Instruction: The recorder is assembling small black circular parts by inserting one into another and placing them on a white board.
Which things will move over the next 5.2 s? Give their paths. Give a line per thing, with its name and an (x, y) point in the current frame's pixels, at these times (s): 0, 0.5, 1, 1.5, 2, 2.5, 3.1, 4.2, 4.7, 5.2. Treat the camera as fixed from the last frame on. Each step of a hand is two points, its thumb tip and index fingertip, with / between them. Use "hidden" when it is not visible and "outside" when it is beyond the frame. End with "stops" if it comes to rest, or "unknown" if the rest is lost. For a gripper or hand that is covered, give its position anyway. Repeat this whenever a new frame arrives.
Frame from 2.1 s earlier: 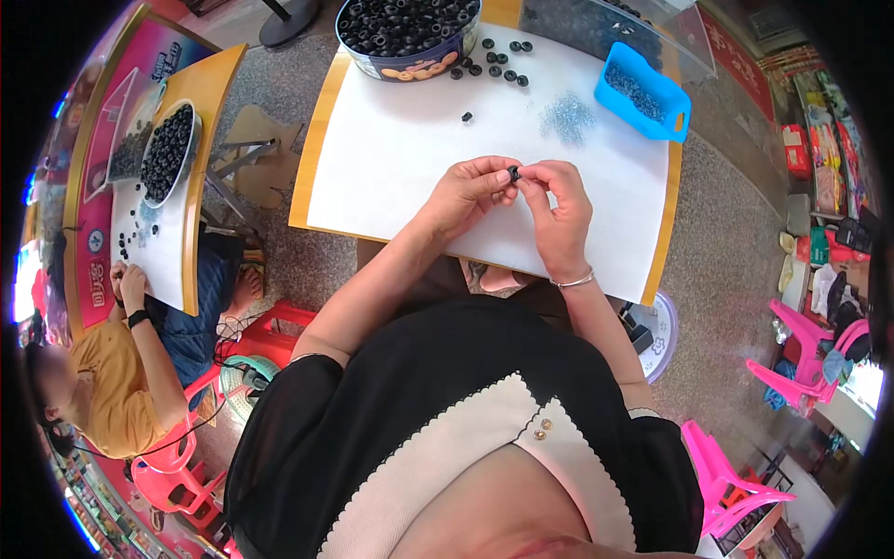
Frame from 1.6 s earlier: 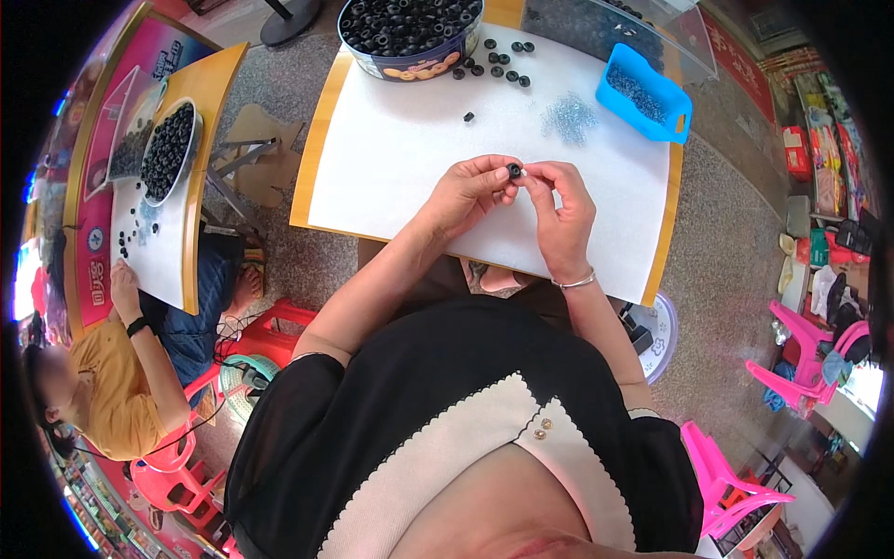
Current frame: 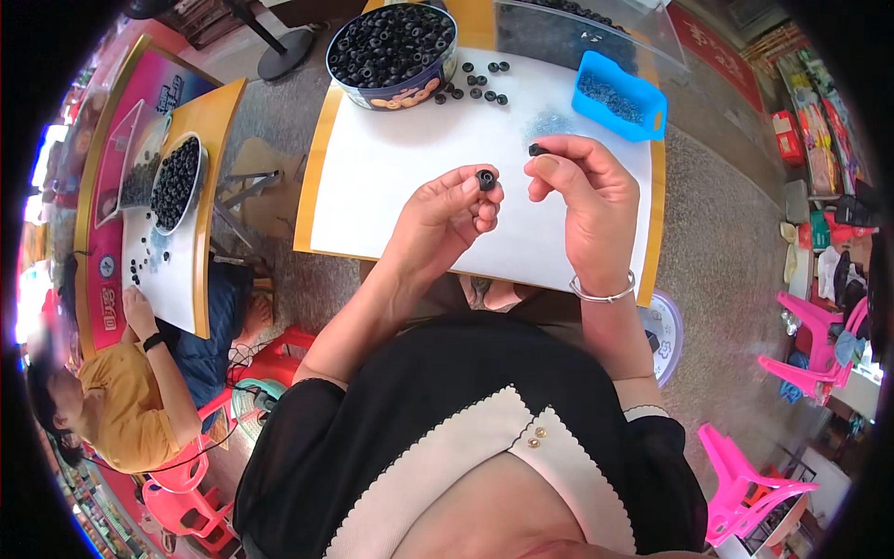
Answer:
black round plastic housing: (486, 180) (492, 184) (495, 191) (498, 204) (505, 209) (501, 221) (506, 225) (514, 235) (508, 207) hidden
small black plastic insert: (536, 150) (510, 182) (502, 192) (505, 210) (513, 217) (507, 228) (512, 229) hidden hidden hidden
left hand: (470, 178)/(494, 174) (479, 183)/(496, 178) (487, 195)/(495, 181) (493, 208)/(503, 194) (500, 209)/(502, 201) (501, 219)/(494, 164) (503, 221)/(498, 181) (506, 223)/(506, 245) (499, 201)/(507, 215) (490, 189)/(495, 195)
right hand: (544, 161)/(538, 146) (525, 191)/(521, 175) (519, 197)/(514, 185) (512, 219)/(512, 204) (514, 227)/(518, 216) (507, 240)/(497, 215) (513, 239)/(499, 213) (507, 245)/(502, 220) (517, 213)/(511, 190) (575, 18)/(575, 2)

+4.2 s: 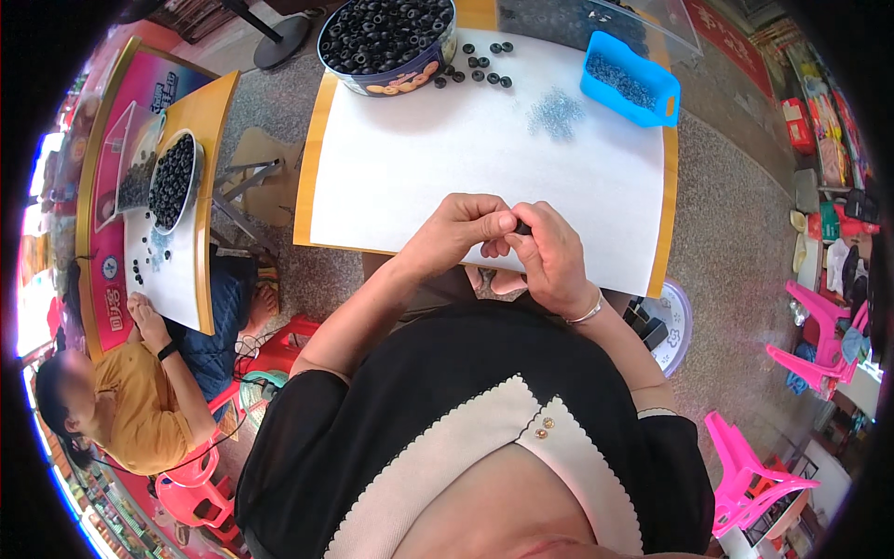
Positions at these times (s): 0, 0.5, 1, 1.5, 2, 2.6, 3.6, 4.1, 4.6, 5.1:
black round plastic housing: (521, 226) (514, 196) hidden hidden hidden hidden hidden hidden hidden hidden
black round plastic housing: hidden hidden hidden hidden (471, 111) (514, 179) (487, 167) (509, 174) (510, 176) (505, 181)
left hand: (512, 215)/(513, 237) (504, 190)/(514, 204) (494, 177)/(500, 183) (429, 48)/(424, 42) (457, 110)/(480, 101) (500, 170)/(514, 170) (480, 168)/(490, 163) (501, 175)/(511, 171) (505, 178)/(513, 173) (494, 178)/(509, 175)
right hand: (513, 238)/(508, 211) (524, 203)/(517, 179) outside (524, 194)/(518, 188) (533, 178)/(526, 165) (520, 192)/(521, 171) (570, 158)/(577, 156) (539, 172)/(544, 167) (517, 186)/(526, 181) (507, 185)/(517, 177)

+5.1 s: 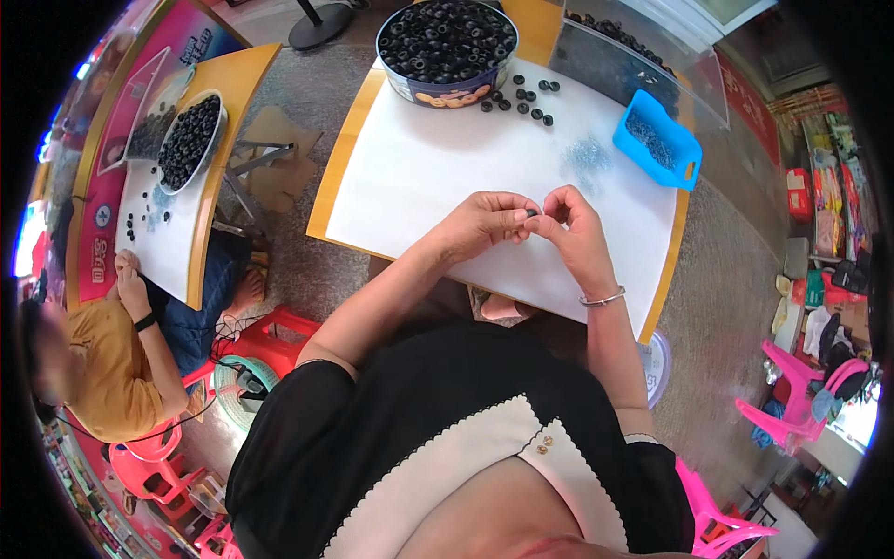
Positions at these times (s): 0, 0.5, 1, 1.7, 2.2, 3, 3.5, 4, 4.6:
black round plastic housing: (531, 214) (521, 179) (526, 179) (508, 169) (506, 168) (527, 198) (529, 206) (528, 215) (527, 239)
small black plastic insert: hidden hidden hidden (552, 174) (566, 180) (535, 203) (538, 211) (533, 222) (531, 244)
left hand: (523, 209)/(534, 209) (514, 175)/(527, 177) (518, 175)/(531, 179) (499, 164)/(513, 166) (498, 165)/(510, 166) (520, 192)/(527, 193) (522, 203)/(528, 200) (528, 213)/(528, 214) (528, 241)/(535, 183)
right hand: (533, 218)/(543, 212) (486, 47)/(484, 41) (477, 43)/(473, 38) (555, 186)/(561, 174) (565, 195)/(571, 183) (546, 213)/(544, 206) (544, 219)/(544, 206) (538, 234)/(539, 216) (532, 250)/(520, 225)

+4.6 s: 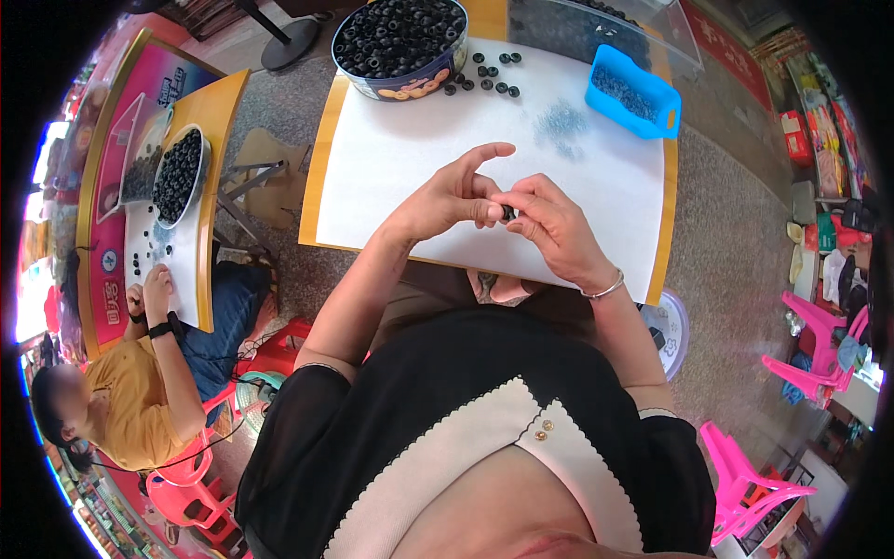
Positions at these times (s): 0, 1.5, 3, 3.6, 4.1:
black round plastic housing: (507, 212) hidden (490, 189) (510, 205) (509, 197)
small black plastic insert: (513, 217) hidden (547, 184) stops
left hand: (507, 214)/(509, 155) (506, 189)/(521, 201) (479, 191)/(491, 177) (502, 208)/(511, 196) (501, 197)/(509, 189)
right hand: (513, 223)/(497, 199) (523, 203)/(520, 189) (514, 241)/(512, 232) (521, 214)/(522, 203) (552, 203)/(552, 192)

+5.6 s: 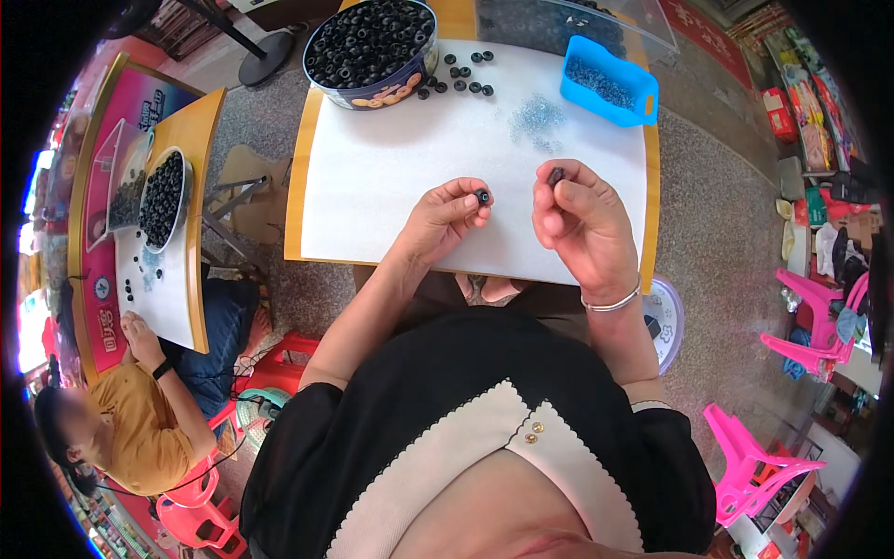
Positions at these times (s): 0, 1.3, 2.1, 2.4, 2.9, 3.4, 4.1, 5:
black round plastic housing: (482, 197) (482, 184) (488, 190) (485, 194) (491, 194) (489, 197) (492, 222) (501, 228)
small black plastic insert: (555, 176) (496, 186) (495, 193) (491, 200) (500, 195) (498, 202) (496, 227) hidden
left hand: (473, 197)/(482, 187) (474, 184)/(483, 176) (482, 191)/(489, 182) (480, 193)/(487, 185) (482, 194)/(487, 184) (482, 196)/(490, 187) (488, 219)/(492, 161) (494, 223)/(505, 190)
right hand: (561, 184)/(541, 171) (507, 192)/(504, 182) (506, 197)/(502, 189) (505, 206)/(498, 194) (508, 201)/(503, 191) (504, 207)/(501, 198) (499, 233)/(484, 208) (502, 239)/(490, 219)

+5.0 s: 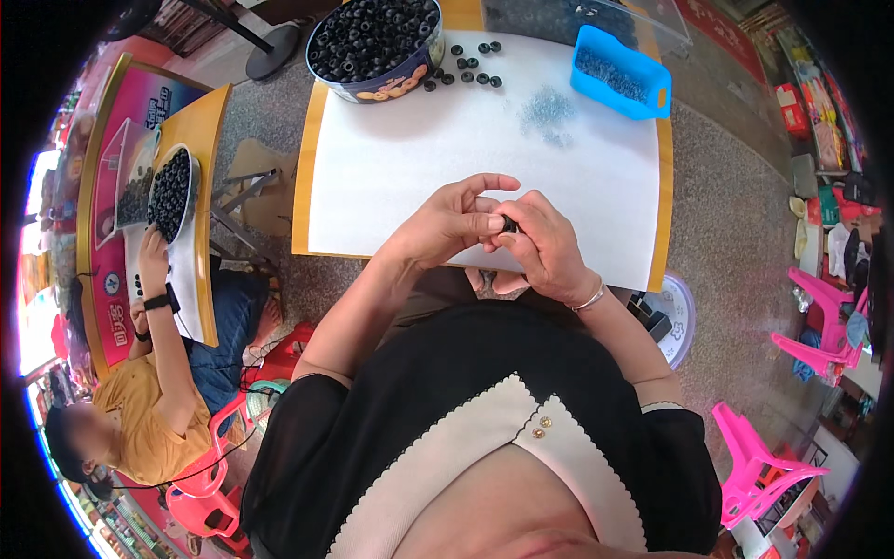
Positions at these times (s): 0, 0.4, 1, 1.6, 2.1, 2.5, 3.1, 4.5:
black round plastic housing: (508, 224) (508, 215) (502, 194) (513, 190) (513, 200) (520, 206) (509, 205) (500, 225)
left hand: (502, 219)/(514, 185) (501, 205)/(507, 179) (485, 151)/(526, 177) (502, 179)/(509, 181) (505, 191)/(510, 196) (497, 182)/(507, 199) (506, 201)/(510, 199) (481, 173)/(541, 200)
right hand: (509, 236)/(497, 215) (510, 224)/(502, 203) (484, 196)/(493, 177) (512, 204)/(505, 178) (514, 214)/(508, 186) (520, 222)/(510, 197) (505, 218)/(498, 191) (495, 228)/(494, 203)

